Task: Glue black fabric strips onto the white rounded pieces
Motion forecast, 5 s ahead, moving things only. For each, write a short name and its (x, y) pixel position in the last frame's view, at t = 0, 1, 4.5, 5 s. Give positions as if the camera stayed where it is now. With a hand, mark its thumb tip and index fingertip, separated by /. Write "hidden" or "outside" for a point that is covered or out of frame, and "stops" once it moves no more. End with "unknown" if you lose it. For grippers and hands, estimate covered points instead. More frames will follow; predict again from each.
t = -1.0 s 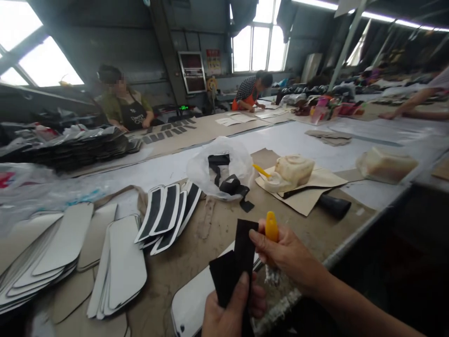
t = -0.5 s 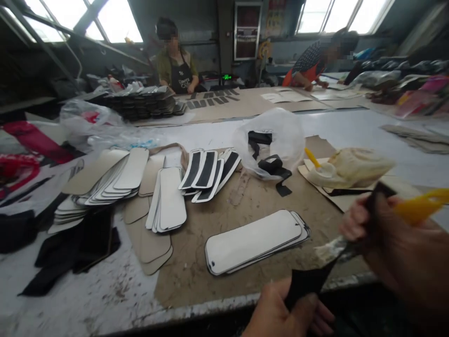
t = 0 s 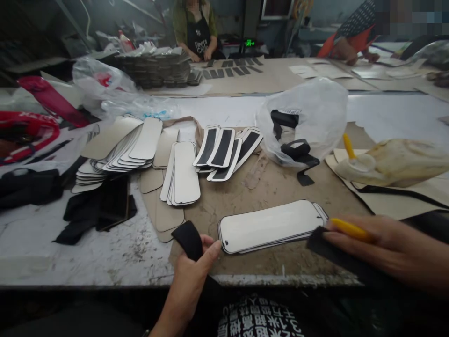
yellow-handled glue brush: (351, 230) (232, 223) (357, 208) (340, 216)
bunch of black fabric strips: (188, 241) (204, 229) (186, 236) (187, 234)
black fabric strip: (344, 257) (266, 246) (285, 229) (265, 229)
white rounded piece: (270, 226) (270, 226) (282, 228) (266, 229)
left hand: (220, 240)/(212, 245) (226, 233)/(220, 243) (213, 240)/(204, 241) (210, 237)/(203, 246)
right hand: (324, 234)/(330, 248) (230, 226)/(234, 227) (321, 207)/(332, 216) (307, 210)/(328, 222)

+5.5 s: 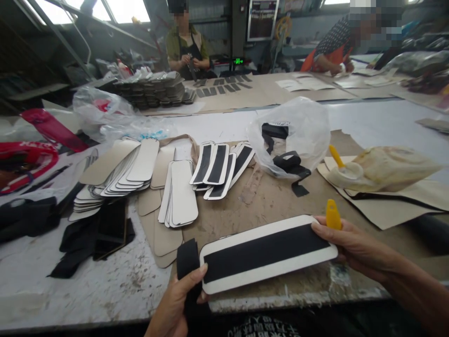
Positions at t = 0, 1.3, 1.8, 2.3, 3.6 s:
yellow-handled glue brush: (335, 234) (423, 173) (384, 160) (301, 238) (331, 243)
bunch of black fabric strips: (188, 262) hidden hidden (217, 245) (210, 246)
black fabric strip: (267, 253) (204, 161) stops
white rounded piece: (268, 255) (205, 162) stops
white rounded piece: hidden hidden hidden (279, 231) (271, 237)
right hand: (311, 224)/(316, 238) (405, 165)/(405, 169) (372, 158)/(373, 164) (298, 228)/(297, 233) (317, 239)/(309, 235)

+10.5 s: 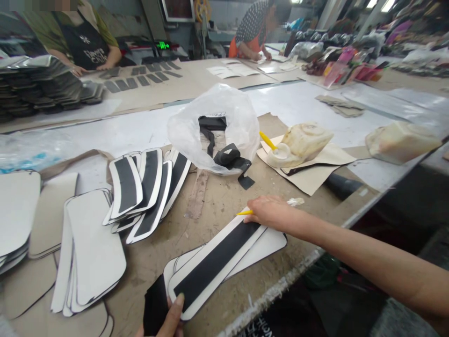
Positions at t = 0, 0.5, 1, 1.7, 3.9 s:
yellow-handled glue brush: (261, 210) (267, 203) (274, 203) (283, 228) (252, 254)
bunch of black fabric strips: hidden hidden outside outside (162, 311)
white rounded piece: (216, 260) (220, 256) (219, 265) (227, 271) (132, 180)
black fabric strip: (216, 261) (220, 253) (222, 256) (231, 261) (132, 179)
right hand: (246, 219)/(253, 213) (254, 206)/(263, 209) (255, 210)/(269, 217) (258, 236)/(273, 237) (242, 249)/(246, 250)

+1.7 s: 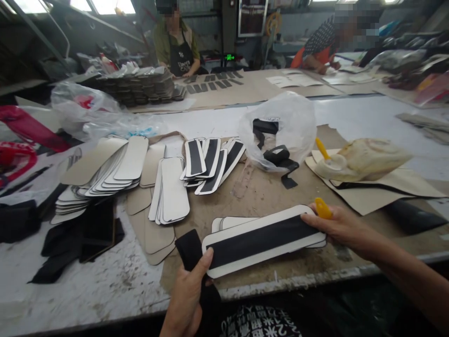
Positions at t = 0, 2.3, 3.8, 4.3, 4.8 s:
yellow-handled glue brush: (328, 219) (293, 228) (364, 148) (385, 174) (286, 240)
bunch of black fabric strips: (189, 249) (214, 242) hidden hidden (215, 243)
white rounded piece: (262, 241) (203, 154) stops
black fabric strip: (262, 241) (203, 153) stops
left hand: (215, 248)/(212, 246) (234, 244)/(226, 259) unknown
right hand: (301, 217)/(314, 227) (286, 220)/(286, 227) (355, 144)/(354, 149) (377, 163)/(372, 170) (283, 232)/(279, 237)

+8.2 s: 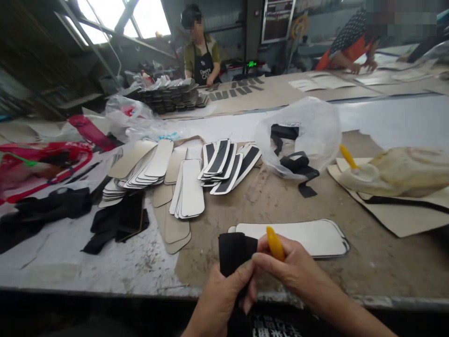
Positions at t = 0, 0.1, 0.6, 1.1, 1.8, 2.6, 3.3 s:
yellow-handled glue brush: (276, 248) (276, 251) (302, 268) (353, 239) (255, 229) (253, 230) (263, 232)
bunch of black fabric strips: (232, 254) (235, 255) (260, 274) (214, 244) (222, 233) (228, 233) (229, 233)
black fabric strip: (250, 248) (256, 250) (281, 247) (329, 259) (274, 250) stops
left hand: (255, 258)/(258, 284) (261, 260)/(262, 291) (282, 280)/(286, 298) (234, 246)/(232, 249) (236, 240)/(234, 242) (241, 236)/(236, 238) (243, 236)/(237, 238)
right hand: (251, 256)/(259, 263) (250, 249)/(256, 264) (280, 248)/(284, 256) (325, 244)/(334, 254) (250, 234)/(257, 240) (249, 235)/(254, 236) (264, 243)/(268, 240)

